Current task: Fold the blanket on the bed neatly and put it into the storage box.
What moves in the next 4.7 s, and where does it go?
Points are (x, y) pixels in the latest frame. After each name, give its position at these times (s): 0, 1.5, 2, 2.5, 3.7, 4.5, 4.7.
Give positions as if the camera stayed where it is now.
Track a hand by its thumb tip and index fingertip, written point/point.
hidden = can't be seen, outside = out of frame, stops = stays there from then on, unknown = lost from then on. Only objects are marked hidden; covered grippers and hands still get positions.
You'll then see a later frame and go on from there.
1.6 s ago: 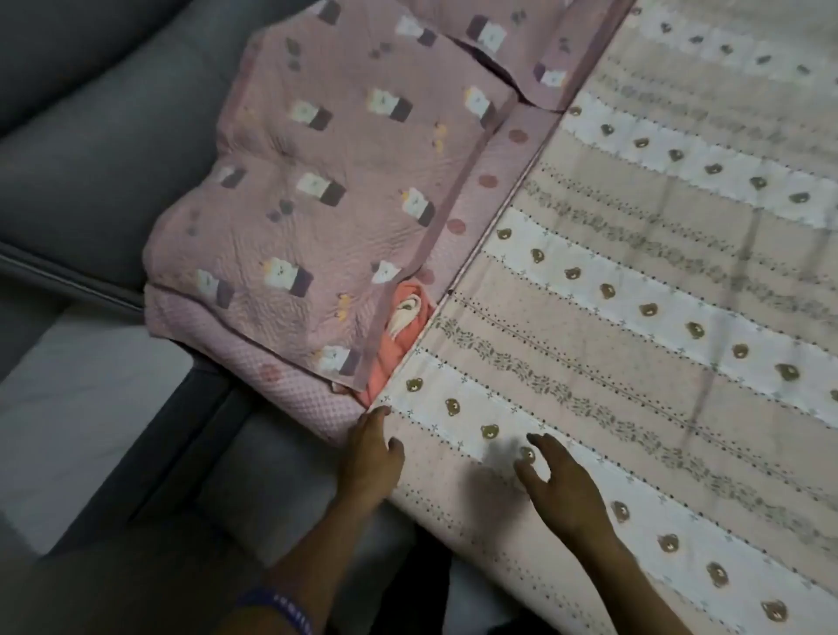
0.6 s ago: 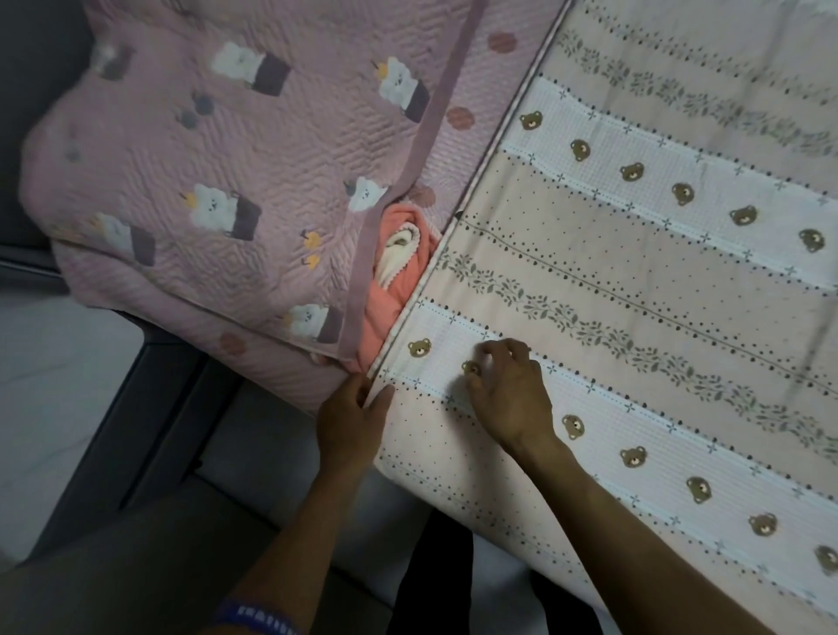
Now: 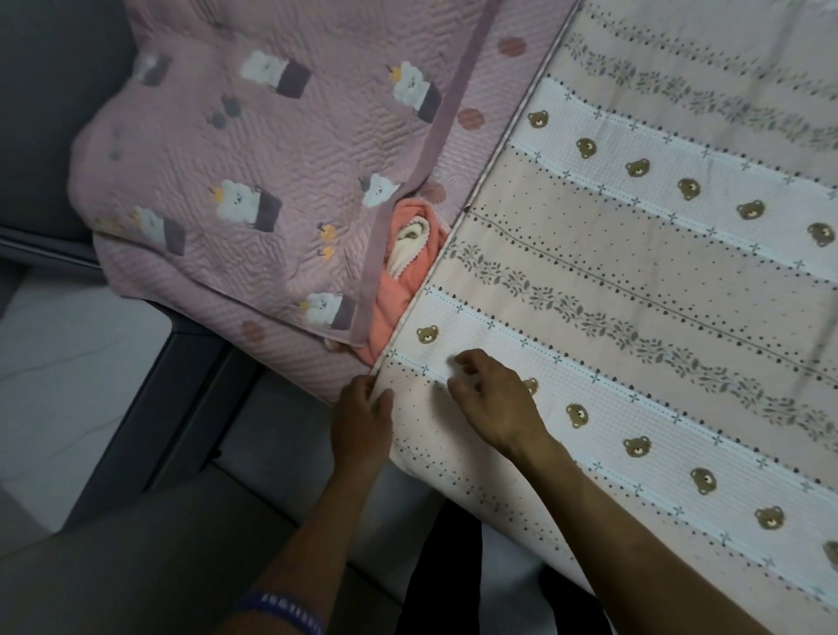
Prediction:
beige and white striped bear-print blanket: (642, 295) hidden hidden hidden outside stops

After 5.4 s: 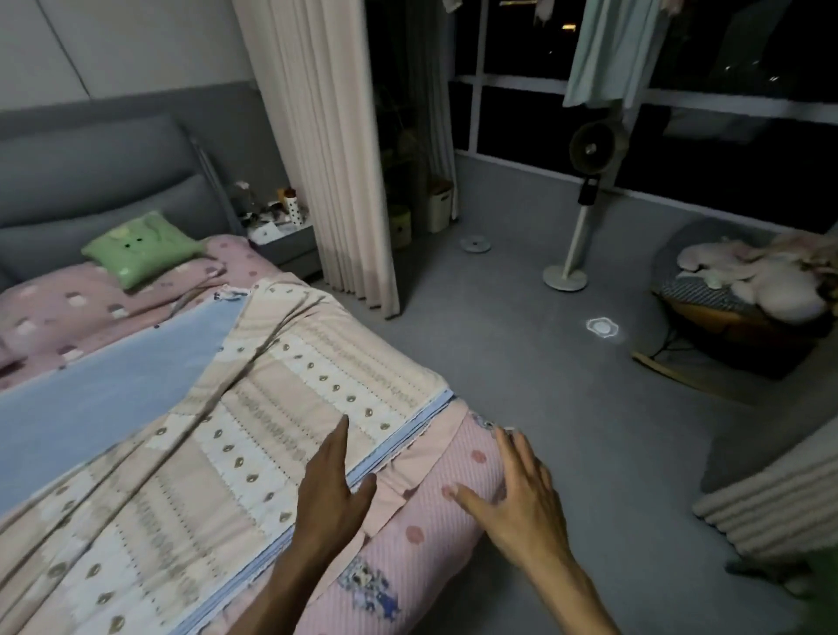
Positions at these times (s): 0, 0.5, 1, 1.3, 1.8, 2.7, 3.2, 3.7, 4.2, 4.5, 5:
beige and white striped bear-print blanket: (209, 458) (209, 458) (209, 458) (209, 458) (209, 458) (209, 458) (271, 319) (291, 327) (307, 349) (319, 358) (321, 379)
left hand: (370, 472)/(339, 417) (442, 317)/(411, 293) (458, 246)/(430, 233) (406, 237)/(379, 228) (332, 216)/(308, 215) (270, 282)/(260, 293) (271, 286)/(269, 293) (294, 289)/(296, 293) (381, 326)/(383, 324) (398, 338)/(402, 341) (403, 343)/(405, 346)
right hand: (449, 477)/(507, 416) (500, 291)/(511, 257) (494, 223)/(486, 203) (433, 207)/(421, 192) (351, 192)/(337, 185) (269, 276)/(257, 276) (280, 278)/(276, 276) (315, 278)/(314, 278) (400, 309)/(401, 312) (394, 322)/(392, 329) (366, 365)/(360, 368)

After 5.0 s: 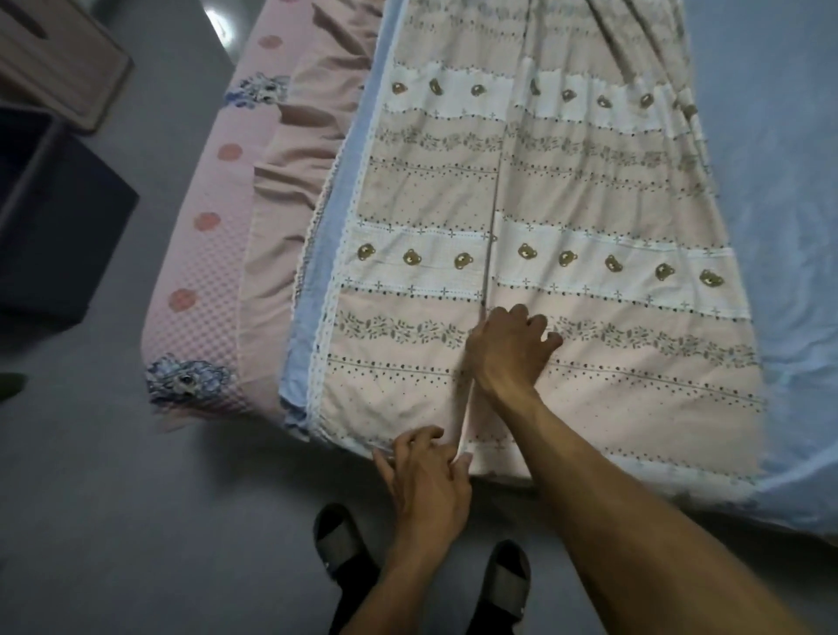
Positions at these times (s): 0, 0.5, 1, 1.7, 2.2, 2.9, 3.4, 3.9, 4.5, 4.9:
beige and white striped bear-print blanket: (530, 223) (490, 189) (504, 198) (516, 223) (523, 210) (535, 229) (532, 221) (552, 136) stops
left hand: (464, 456)/(459, 461) (306, 482)/(307, 494) (335, 357)/(319, 365) (342, 239)/(340, 255) (327, 387)/(313, 376) (336, 388)/(326, 415) (314, 413)/(292, 413) (448, 435)/(442, 365) (421, 411)/(420, 359) (405, 119)/(402, 2)
right hand: (488, 324)/(499, 322) (325, 343)/(335, 347) (421, 368)/(431, 340) (492, 363)/(517, 325) (598, 414)/(653, 404) (672, 426)/(670, 441) (683, 469)/(694, 488) (504, 449)/(540, 378) (492, 491)/(522, 426) (446, 216)/(543, 137)

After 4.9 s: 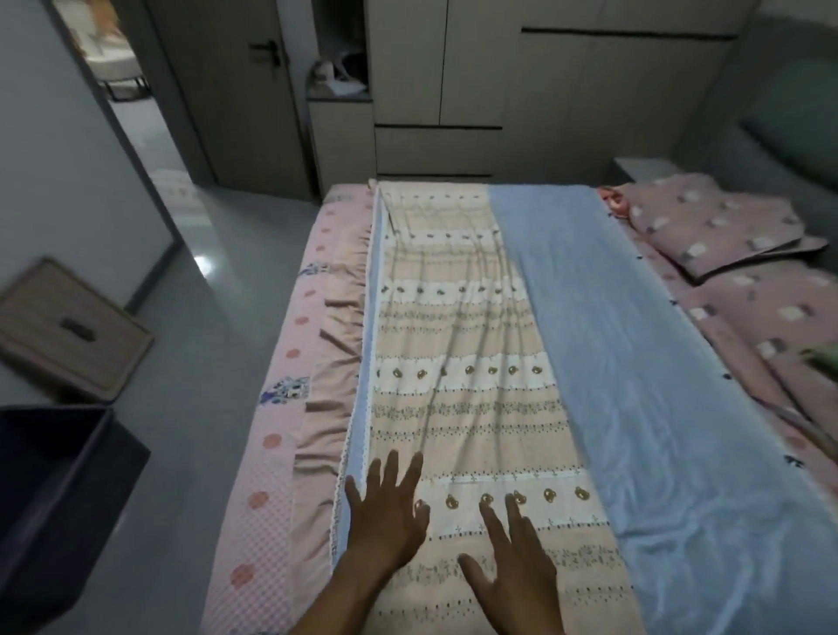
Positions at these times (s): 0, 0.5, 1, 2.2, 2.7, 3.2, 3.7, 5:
beige and white striped bear-print blanket: (465, 360) (465, 360) (465, 360) (465, 360) (465, 360) (476, 317) (471, 305) (455, 292)
left hand: (422, 492)/(412, 440) (279, 448)/(255, 382) (76, 301)/(64, 246) (282, 154)/(293, 138) (353, 205)/(364, 202) (380, 227)/(387, 226) (383, 220)/(385, 220) (374, 206)/(379, 205)
right hand: (450, 543)/(480, 486) (325, 482)/(375, 415) (115, 320)/(186, 285) (290, 163)/(319, 168) (366, 217)/(375, 224) (381, 244)/(385, 248) (380, 236)/(385, 242) (376, 257)/(384, 253)

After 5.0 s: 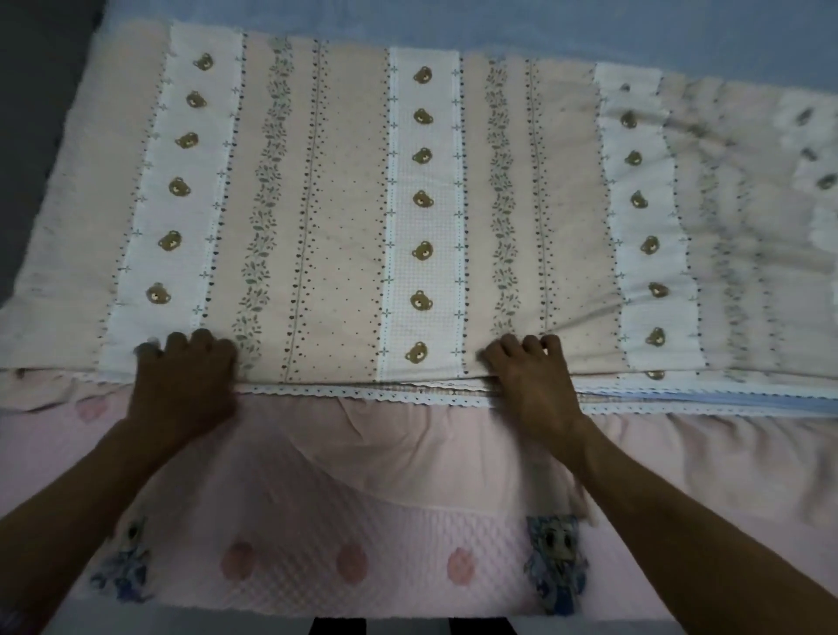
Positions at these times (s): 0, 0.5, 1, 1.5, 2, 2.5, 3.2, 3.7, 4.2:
beige and white striped bear-print blanket: (484, 223) (670, 231) (733, 229) (833, 244) outside outside outside stops
left hand: (238, 386)/(230, 369) (623, 374)/(625, 350) (670, 394)/(684, 378) (791, 397)/(807, 380) outside outside outside outside outside
right hand: (516, 382)/(505, 360) (760, 370)/(761, 355) (831, 394)/(822, 369) outside outside outside outside outside outside

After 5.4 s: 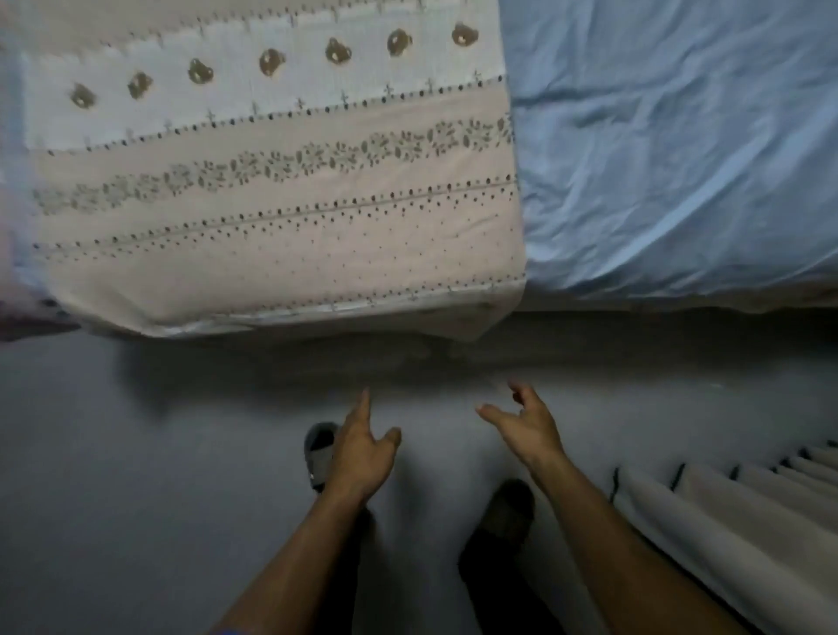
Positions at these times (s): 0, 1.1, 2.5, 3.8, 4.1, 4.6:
beige and white striped bear-print blanket: (275, 157) (336, 296) (148, 53) (254, 226) (225, 202) outside
left hand: (402, 426)/(369, 386) (384, 411)/(402, 400) (48, 485)/(59, 448) (252, 545)/(206, 528) (101, 625)/(125, 543) outside
right hand: (475, 404)/(508, 383) (503, 467)/(496, 442) (456, 379)/(451, 326) (510, 541)/(505, 511) (486, 516)/(482, 493) (444, 330)/(450, 294)

